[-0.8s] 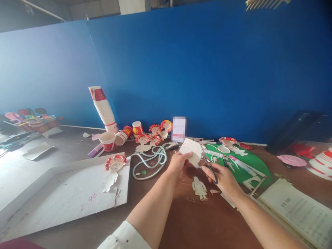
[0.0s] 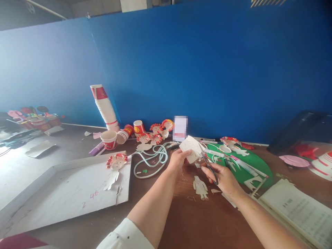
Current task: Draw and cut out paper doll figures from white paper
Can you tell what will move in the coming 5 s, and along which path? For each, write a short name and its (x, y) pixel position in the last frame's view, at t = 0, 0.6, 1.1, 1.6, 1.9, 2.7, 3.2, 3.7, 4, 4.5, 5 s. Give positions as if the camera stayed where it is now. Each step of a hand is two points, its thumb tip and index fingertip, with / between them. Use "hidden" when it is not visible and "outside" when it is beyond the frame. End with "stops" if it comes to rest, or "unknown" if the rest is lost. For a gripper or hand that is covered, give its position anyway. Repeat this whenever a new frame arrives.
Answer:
black-handled scissors: (209, 166) (208, 167) (207, 169) (207, 171) stops
left hand: (192, 150)/(192, 148) (191, 149)/(191, 147) (189, 148)/(189, 147) (188, 148)/(188, 148) (189, 147)/(188, 147) (196, 155)/(193, 151) (196, 157)/(193, 151) (196, 157)/(193, 151) (195, 156)/(193, 150) (195, 156)/(192, 150) (196, 158)/(192, 156)
right hand: (202, 167)/(201, 168) (200, 168)/(199, 168) (200, 169)/(198, 171) (199, 170)/(198, 172) (198, 171)/(197, 172) (199, 171)/(198, 170) (200, 171)/(198, 170) (199, 171)/(197, 171) (199, 172)/(197, 171) stops

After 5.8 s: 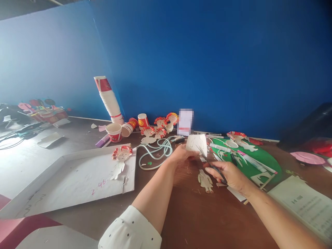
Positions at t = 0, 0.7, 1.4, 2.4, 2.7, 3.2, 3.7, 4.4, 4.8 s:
left hand: (201, 152)/(196, 151) (202, 152)/(200, 148) (202, 150)/(199, 148) (204, 150)/(201, 147) (204, 150)/(202, 147) (204, 149)/(201, 148) (204, 149)/(201, 146) (207, 149)/(204, 146) (207, 149)/(205, 147)

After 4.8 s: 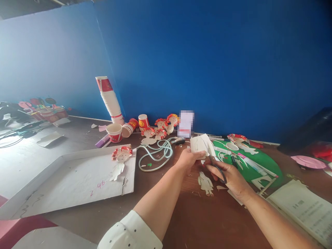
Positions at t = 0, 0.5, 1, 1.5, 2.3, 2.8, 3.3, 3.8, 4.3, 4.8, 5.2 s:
right hand: (207, 165)/(209, 172) (207, 165)/(209, 173) (207, 166)/(204, 166) (207, 167)/(208, 173) (208, 165)/(209, 172) (208, 165)/(212, 174) (209, 165)/(212, 173) (209, 165)/(212, 174) (208, 165)/(210, 172) (209, 164)/(212, 174) (209, 165)/(214, 175)

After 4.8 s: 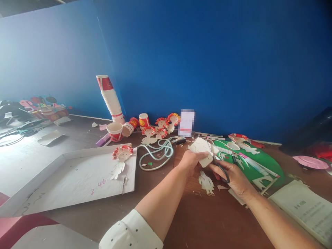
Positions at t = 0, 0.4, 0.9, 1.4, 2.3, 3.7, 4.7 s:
white paper piece with doll outline: (202, 150) (203, 150) (204, 151) (207, 151) (212, 154) (210, 154) (209, 154)
black-handled scissors: (219, 166) (220, 166) (221, 166) (223, 167) (229, 169) (226, 170) (224, 169)
right hand: (210, 164)/(213, 173) (210, 165)/(215, 174) (211, 164)/(216, 174) (215, 163)/(218, 173) (217, 163)/(221, 175) (215, 166)/(222, 175) (214, 166)/(221, 175)

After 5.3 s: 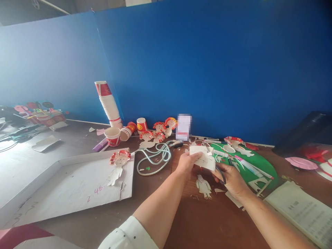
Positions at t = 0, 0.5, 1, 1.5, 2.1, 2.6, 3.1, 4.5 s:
white paper piece with doll outline: (203, 157) (200, 156) (200, 155) (197, 154) stops
black-handled scissors: (218, 170) (217, 169) (217, 168) (214, 169) (212, 170) stops
left hand: (203, 152)/(201, 152) (200, 151)/(199, 151) (203, 153)/(200, 151) (200, 154)/(197, 151) (197, 156)/(195, 152) stops
right hand: (209, 168)/(215, 177) (208, 168)/(212, 176) (208, 167)/(213, 176) (207, 168)/(207, 174) (205, 171)/(201, 169) stops

